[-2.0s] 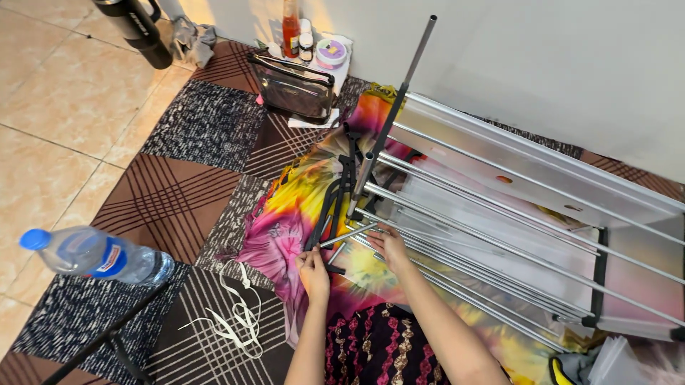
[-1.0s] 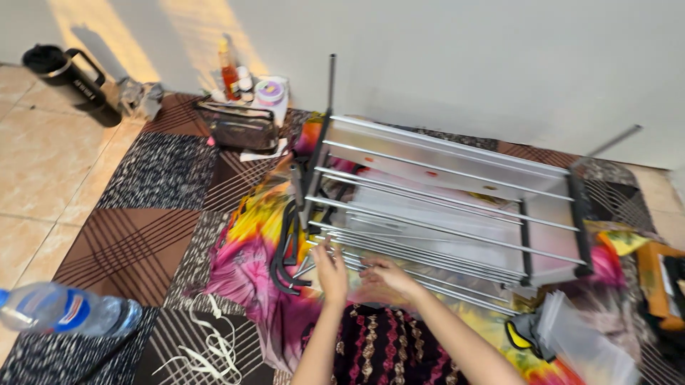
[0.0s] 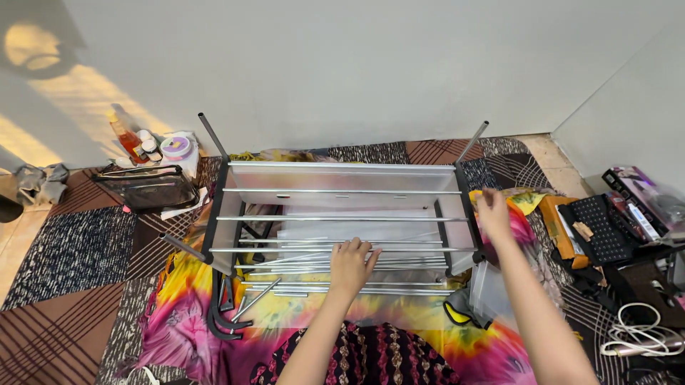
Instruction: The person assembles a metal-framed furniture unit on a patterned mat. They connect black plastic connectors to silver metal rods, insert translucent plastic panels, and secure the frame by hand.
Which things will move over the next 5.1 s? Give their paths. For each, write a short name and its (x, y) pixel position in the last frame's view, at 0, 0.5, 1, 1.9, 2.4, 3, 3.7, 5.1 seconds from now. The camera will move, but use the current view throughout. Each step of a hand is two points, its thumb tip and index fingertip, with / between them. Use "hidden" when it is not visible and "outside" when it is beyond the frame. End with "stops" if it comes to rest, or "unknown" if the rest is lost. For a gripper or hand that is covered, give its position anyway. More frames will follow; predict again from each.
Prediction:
metal rack frame with translucent panels: (342, 217) (341, 232) stops
short silver metal rod: (472, 142) (494, 163) (505, 176) (496, 169) (500, 173) (501, 174) (496, 173) (495, 167)
left hand: (379, 250)/(368, 253) (398, 259)/(388, 251) (411, 269)/(395, 241) (408, 260)/(386, 250) (407, 257)/(386, 249) (403, 261)/(384, 251) (403, 259)/(384, 250) (407, 257)/(386, 245)
right hand: (477, 194)/(484, 189) (490, 157)/(485, 160) (499, 159)/(508, 180) (499, 161)/(494, 167) (496, 160)/(498, 169) (507, 153)/(507, 171) (500, 153)/(488, 170) (543, 153)/(508, 141)

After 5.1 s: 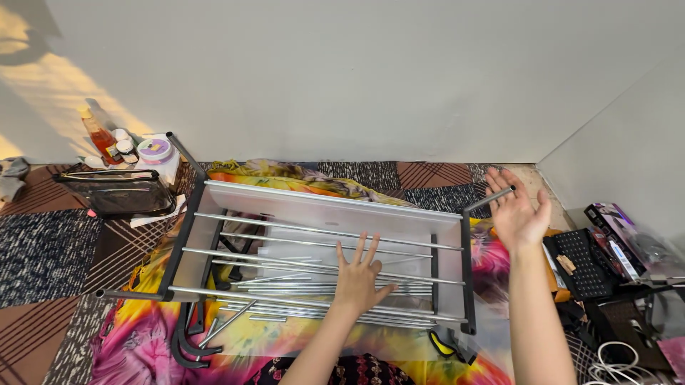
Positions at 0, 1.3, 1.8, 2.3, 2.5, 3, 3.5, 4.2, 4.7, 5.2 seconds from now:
short silver metal rod: (489, 199) (495, 198) (493, 199) (508, 201) (500, 201) (497, 194) (496, 197) (507, 200) (504, 220) (519, 194)
left hand: (396, 289)/(374, 273) (415, 297)/(393, 243) (417, 289)/(425, 226) (424, 292)/(410, 245) (422, 288)/(409, 241) (420, 287)/(407, 241) (420, 285)/(407, 236) (427, 295)/(411, 250) (424, 293)/(413, 249) (430, 256)/(413, 222)
right hand: (539, 190)/(504, 174) (497, 188)/(485, 198) (493, 189)/(487, 194) (505, 187)/(509, 203) (503, 193)/(498, 198) (492, 179)/(491, 196) (479, 187)/(481, 195) (497, 189)/(490, 203) (508, 213)/(505, 231) (507, 181)/(506, 204)

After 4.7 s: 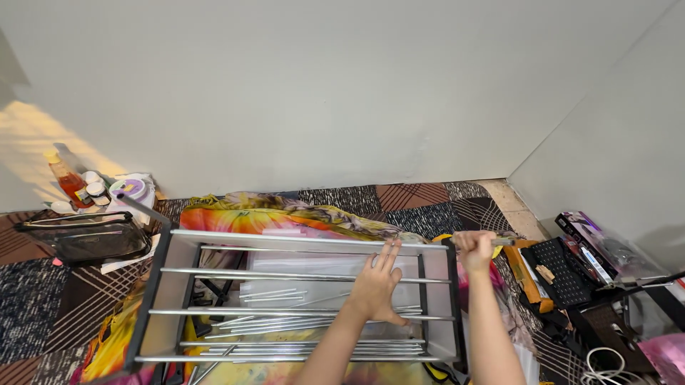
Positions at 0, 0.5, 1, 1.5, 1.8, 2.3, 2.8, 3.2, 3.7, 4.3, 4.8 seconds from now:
metal rack frame with translucent panels: (305, 294) (302, 280) (299, 286) (299, 286) (299, 286) (299, 286) (299, 286) (299, 286) (303, 289) (341, 250) (363, 248)
short silver metal rod: (473, 242) (482, 216) (406, 229) (264, 268) (159, 352) outside (184, 366) (186, 374) outside stops
left hand: (406, 320)/(391, 275) (408, 281)/(390, 247) (374, 227)/(377, 224) (235, 258)/(238, 249) (134, 342)/(146, 333) outside outside/(171, 384) outside (162, 336)/(138, 326) (195, 298)/(195, 298) (263, 329)/(256, 333)
right hand: (478, 231)/(479, 249) (474, 202)/(475, 223) (414, 210)/(401, 207) (329, 236)/(326, 228) (247, 303)/(241, 295) (220, 345)/(214, 342) (229, 341)/(227, 319) (226, 349)/(225, 321) (243, 336)/(239, 313) (335, 263)/(357, 257) (384, 269)/(384, 244)

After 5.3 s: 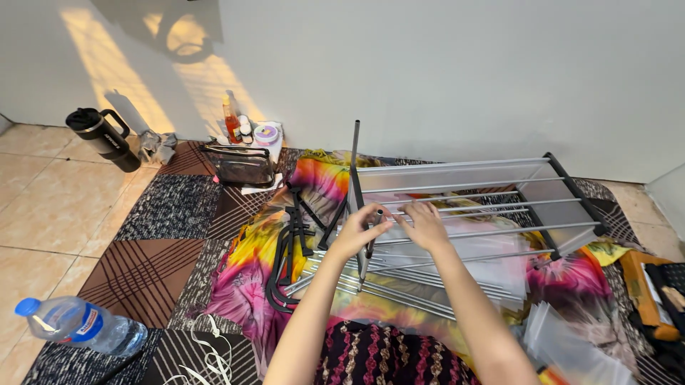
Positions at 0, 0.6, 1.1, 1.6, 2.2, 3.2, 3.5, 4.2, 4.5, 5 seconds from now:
metal rack frame with translucent panels: (471, 212) (469, 207) (461, 207) (464, 204) (471, 208) (492, 222) (498, 210) (521, 221) (518, 216) (525, 205)
left hand: (389, 225)/(385, 216) (387, 206)/(385, 237) (378, 249)/(355, 217) (381, 241)/(372, 221) (376, 248)/(363, 212) (413, 158)/(415, 165) (423, 206)/(423, 224) (478, 235)/(470, 256) (446, 212)/(442, 236) (414, 187)/(412, 215)
right hand: (400, 214)/(401, 206) (395, 214)/(403, 217) (397, 211)/(401, 206) (367, 213)/(368, 229) (373, 202)/(387, 215) (582, 252)/(566, 268) (610, 266)/(588, 266) (663, 276)/(642, 291) (615, 257)/(615, 291) (587, 284)/(590, 312)

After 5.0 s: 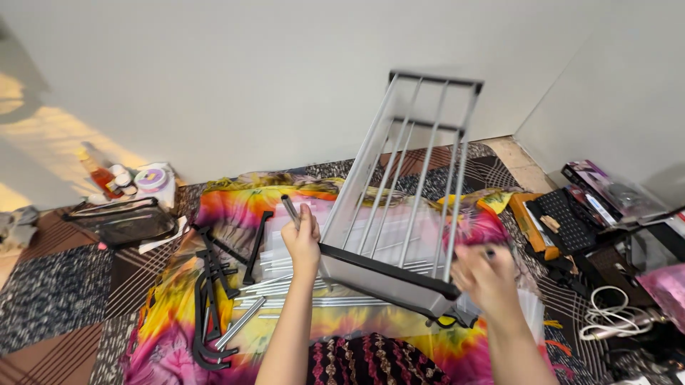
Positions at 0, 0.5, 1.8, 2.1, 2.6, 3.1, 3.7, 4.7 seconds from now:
metal rack frame with translucent panels: (407, 192) (410, 153) (328, 208) (336, 201) (341, 207) (348, 209) (340, 210) (351, 216)
left hand: (302, 207)/(310, 234) (268, 242)/(281, 265) (364, 129)/(353, 130) (380, 131)/(373, 147) (361, 142)/(349, 163) (363, 130)/(352, 156) (367, 113)/(349, 154) (375, 122)/(357, 163)
right hand: (464, 252)/(472, 276) (411, 350)/(426, 356) (432, 68)/(435, 100) (446, 93)/(433, 109) (446, 85)/(443, 127) (452, 84)/(446, 98) (457, 42)/(432, 45) (444, 45)/(438, 74)

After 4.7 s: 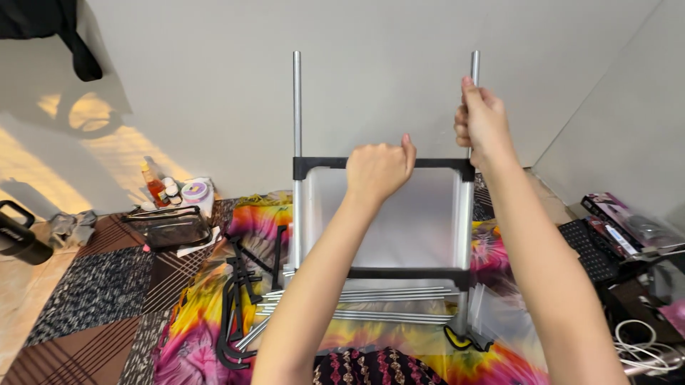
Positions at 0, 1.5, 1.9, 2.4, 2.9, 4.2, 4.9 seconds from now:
metal rack frame with translucent panels: (383, 217) (359, 206) (343, 218) (328, 226) (329, 206) (357, 183) (364, 188)
left hand: (408, 137)/(391, 171) (386, 124)/(367, 152) (377, 147)/(357, 164) (347, 175)/(339, 181) (356, 158)/(353, 145) (349, 246)/(362, 197) (346, 238)/(351, 195)
right hand: (470, 77)/(464, 100) (475, 83)/(466, 95) (477, 90)/(481, 130) (438, 130)/(426, 158) (433, 119)/(436, 152) (478, 111)/(479, 156) (414, 124)/(417, 151)

